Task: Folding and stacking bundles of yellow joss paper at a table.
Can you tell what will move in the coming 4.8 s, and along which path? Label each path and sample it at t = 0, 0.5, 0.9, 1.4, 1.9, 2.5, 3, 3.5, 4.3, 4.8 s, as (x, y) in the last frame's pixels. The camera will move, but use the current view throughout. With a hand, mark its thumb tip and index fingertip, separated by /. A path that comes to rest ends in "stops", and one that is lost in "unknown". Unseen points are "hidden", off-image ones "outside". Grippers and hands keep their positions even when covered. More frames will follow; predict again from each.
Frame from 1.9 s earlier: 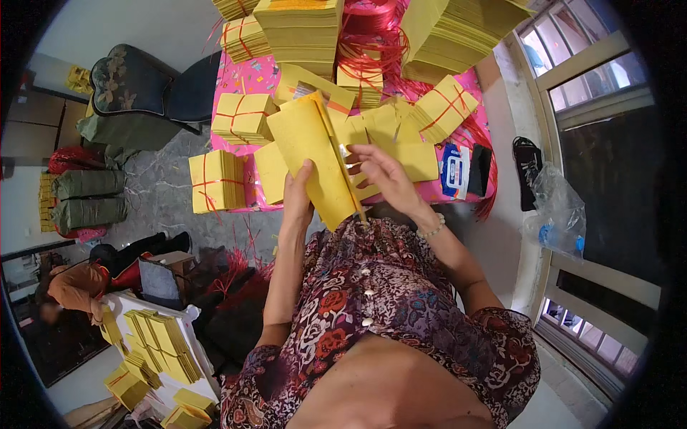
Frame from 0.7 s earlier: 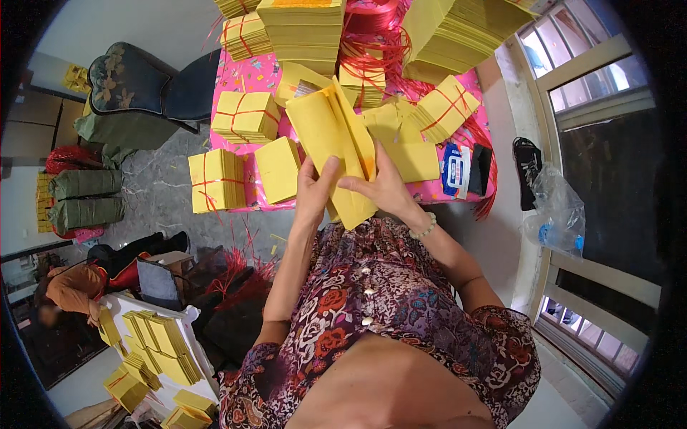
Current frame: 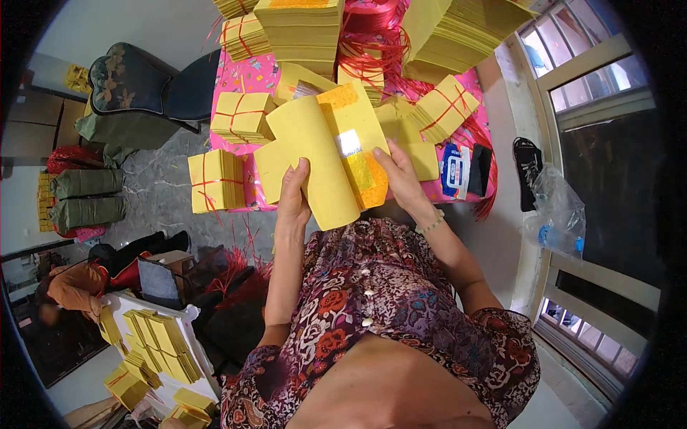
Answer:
sheaf of yellow joss paper with gold foil: (313, 161) (284, 197) (286, 204) (333, 153) (339, 158) (337, 158) (292, 178) (279, 188) (284, 176) (302, 159)
thin yellow joss sheets with silver foil: (304, 86) (304, 86) (304, 86) (304, 86) (304, 86) (304, 86) (304, 86) (303, 86) (343, 162) hidden
left hand: (304, 159)/(313, 149) (253, 207)/(283, 184) (295, 213)/(293, 196) (319, 173)/(307, 153) (327, 168)/(328, 164) (328, 172)/(327, 162) (288, 195)/(281, 184) (278, 204)/(272, 194) (282, 192)/(277, 182) (295, 177)/(286, 166)
right hand: (377, 149)/(368, 137) (314, 243)/(305, 208) (315, 221)/(308, 201) (364, 157)/(361, 149) (366, 166)/(368, 159) (371, 168)/(376, 153) (357, 122)/(366, 113) (350, 100)/(357, 101) (375, 174)/(375, 178) (358, 168)/(355, 159)

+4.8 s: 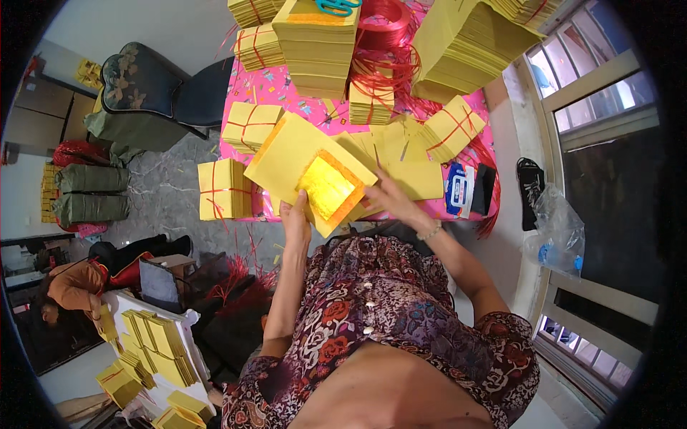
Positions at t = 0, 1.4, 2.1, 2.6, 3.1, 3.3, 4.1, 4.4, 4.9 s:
sheaf of yellow joss paper with gold foil: (311, 173) (311, 108) stops
left hand: (305, 191)/(296, 179) (345, 201)/(332, 196) (344, 200)/(326, 191) (346, 199)/(318, 185) (345, 193)/(322, 182) (341, 189)/(322, 185) (340, 183)/(326, 179) (346, 177)/(341, 170) (341, 185)/(339, 182)
right hand: (367, 185)/(364, 176) (377, 180)/(381, 170) (373, 192)/(379, 180) (375, 193)/(382, 183) (373, 189)/(382, 180) (371, 188)/(380, 182) (373, 188)/(381, 183) (372, 188)/(381, 183) (366, 170)/(374, 155)

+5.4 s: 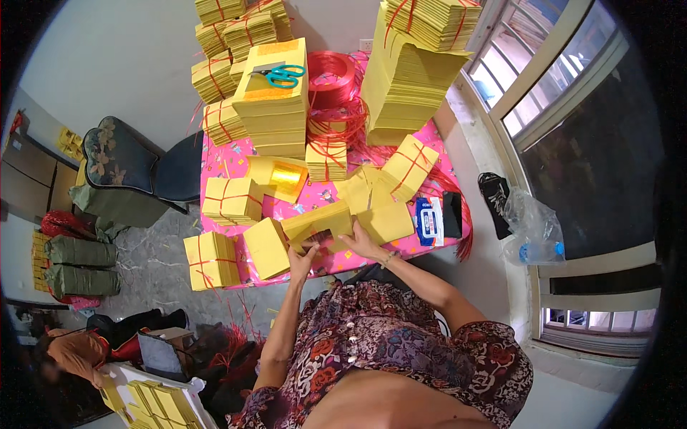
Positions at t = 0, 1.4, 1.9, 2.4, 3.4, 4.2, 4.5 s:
sheaf of yellow joss paper with silver foil: (318, 228) (314, 247) (294, 248) (299, 244) (306, 244) (286, 217) (275, 195)
left hand: (318, 245)/(313, 243) (302, 265)/(293, 253) (283, 263)/(276, 252) (289, 260)/(281, 249) (296, 260)/(288, 249) (277, 236)/(268, 222) (267, 219)/(257, 205)
right hand: (340, 236)/(347, 217) (292, 77)/(297, 71) (286, 81)/(295, 71) (259, 97)/(263, 80) (281, 59)/(285, 64) (306, 187)/(299, 172) (295, 173)/(289, 142)

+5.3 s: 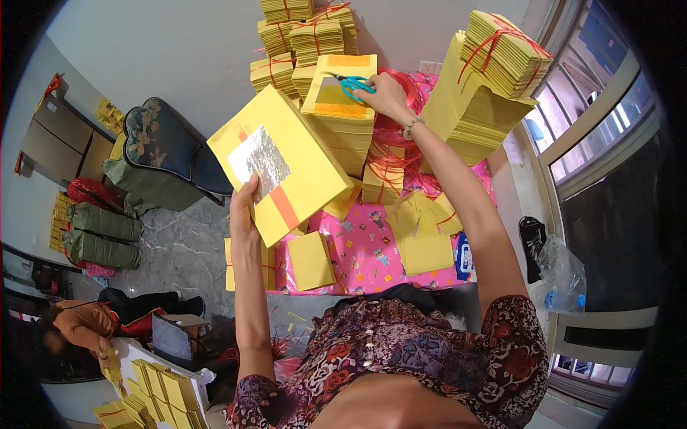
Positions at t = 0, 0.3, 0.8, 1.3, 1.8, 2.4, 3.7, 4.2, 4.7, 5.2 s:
sheaf of yellow joss paper with silver foil: (276, 164) (305, 98) (345, 72) (346, 77) (342, 83) stops
teal-handled scissors: (351, 86) (399, 73) (448, 115) (450, 141) (416, 100) (339, 84) (347, 85) stops
yellow paper bundle tied with red ribbon: (506, 56) (506, 56) (506, 56) (506, 56) (506, 56) (506, 56) (500, 53) (518, 63) (569, 120) (541, 186)
left hand: (253, 177)/(258, 166) (281, 103)/(287, 99) (326, 64)/(328, 64) (327, 70)/(329, 72) (328, 80)/(317, 82) (293, 117)/(284, 99) (480, 100)/(485, 74) (473, 105)/(483, 85) (469, 106)/(483, 87) (466, 105)/(481, 86)
right hand: (359, 92)/(370, 88) (401, 83)/(399, 88) (451, 128)/(445, 127) (451, 155)/(447, 153) (421, 114)/(425, 115) (344, 90)/(356, 89) (495, 68)/(532, 47) (513, 62)/(547, 49) (561, 131)/(593, 142) (526, 198)/(555, 189)

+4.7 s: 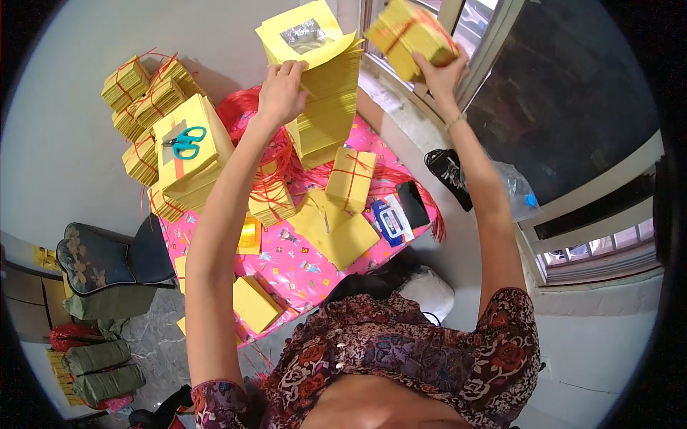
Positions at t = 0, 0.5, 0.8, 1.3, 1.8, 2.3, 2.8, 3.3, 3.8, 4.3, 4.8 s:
yellow paper bundle tied with red ribbon: (412, 40) (425, 119) (425, 122) (420, 125) stops
tall stack of yellow joss paper with silver foil: (320, 75) (320, 75) (320, 75) (320, 75) (320, 75) (320, 75) (314, 69) (315, 55) (316, 60) (323, 62) (328, 58)
left hand: (304, 89)/(308, 63) (301, 91)/(306, 64) (296, 86)/(305, 63) (296, 83)/(307, 61) (277, 94)/(272, 75) (295, 127)/(294, 119) (282, 115)/(292, 115) (279, 88)/(298, 100) (274, 64)/(305, 87) (283, 66)/(302, 88) (295, 63)/(314, 78)
right hand: (417, 55)/(461, 45) (422, 136)/(447, 111) (421, 144)/(452, 119) (375, 102)/(400, 63) (327, 86)/(311, 54) (327, 82)/(314, 53) (326, 76)/(315, 47) (328, 58)/(323, 29) (321, 69)/(322, 43) (347, 43)/(356, 43) (368, 47)/(356, 57)

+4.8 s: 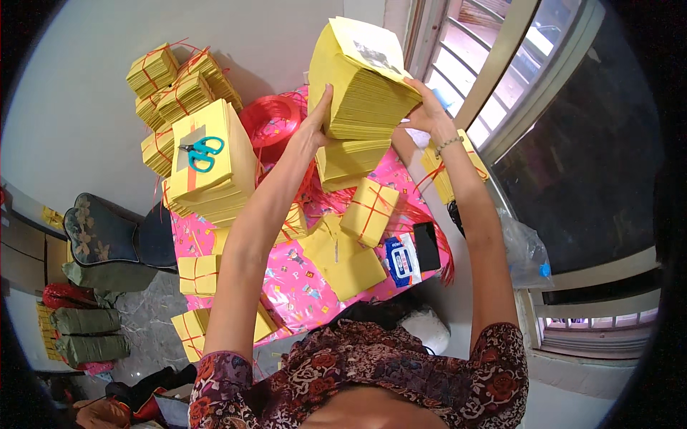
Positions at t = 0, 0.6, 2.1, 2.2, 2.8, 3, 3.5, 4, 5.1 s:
sheaf of yellow joss paper with silver foil: (203, 151) (203, 151) (203, 151) (203, 151) (193, 145) (192, 141) (190, 138) (199, 147) (200, 150)
tall stack of yellow joss paper with silver foil: (363, 84) (355, 81) (349, 98) (349, 99) (346, 102) (345, 101) (345, 100) (349, 97) (358, 102)
left hand: (327, 83)/(345, 100) (332, 91)/(346, 102) (222, 184)/(210, 168) (222, 184)/(211, 168) (203, 165)/(194, 148) (197, 159)/(189, 145) (187, 156)/(182, 148) (226, 181)/(214, 162) (335, 93)/(355, 81)
right hand: (407, 77)/(393, 84) (412, 83)/(395, 88) (397, 73)/(390, 84) (397, 73)/(390, 84) (396, 73)/(390, 83) (398, 73)/(391, 83) (397, 72)/(392, 84) (397, 71)/(391, 82) (441, 174)/(469, 145)

